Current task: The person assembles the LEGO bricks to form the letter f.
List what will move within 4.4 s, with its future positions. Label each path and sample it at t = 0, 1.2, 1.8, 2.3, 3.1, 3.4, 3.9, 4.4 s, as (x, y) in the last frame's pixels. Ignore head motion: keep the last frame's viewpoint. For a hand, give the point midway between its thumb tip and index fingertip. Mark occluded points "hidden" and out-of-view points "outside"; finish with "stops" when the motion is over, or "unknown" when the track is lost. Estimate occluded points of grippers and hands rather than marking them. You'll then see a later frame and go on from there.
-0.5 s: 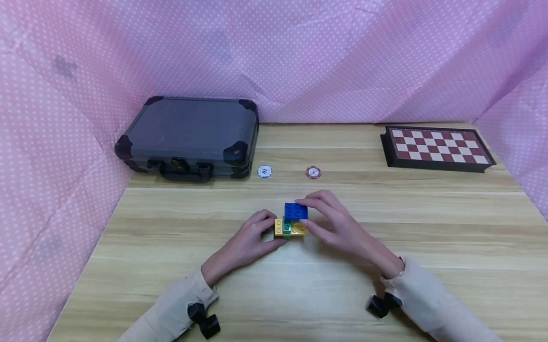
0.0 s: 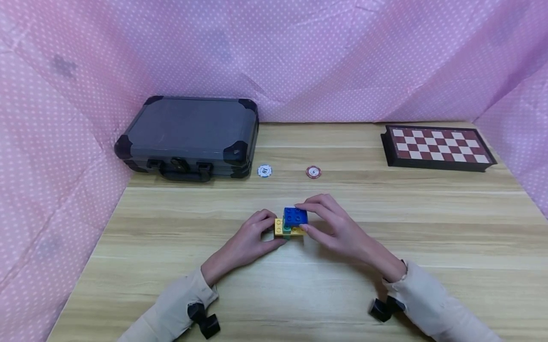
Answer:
right hand: (297, 219) (295, 220) (295, 223) (295, 223) (295, 223) (295, 225) (301, 225) (302, 232)

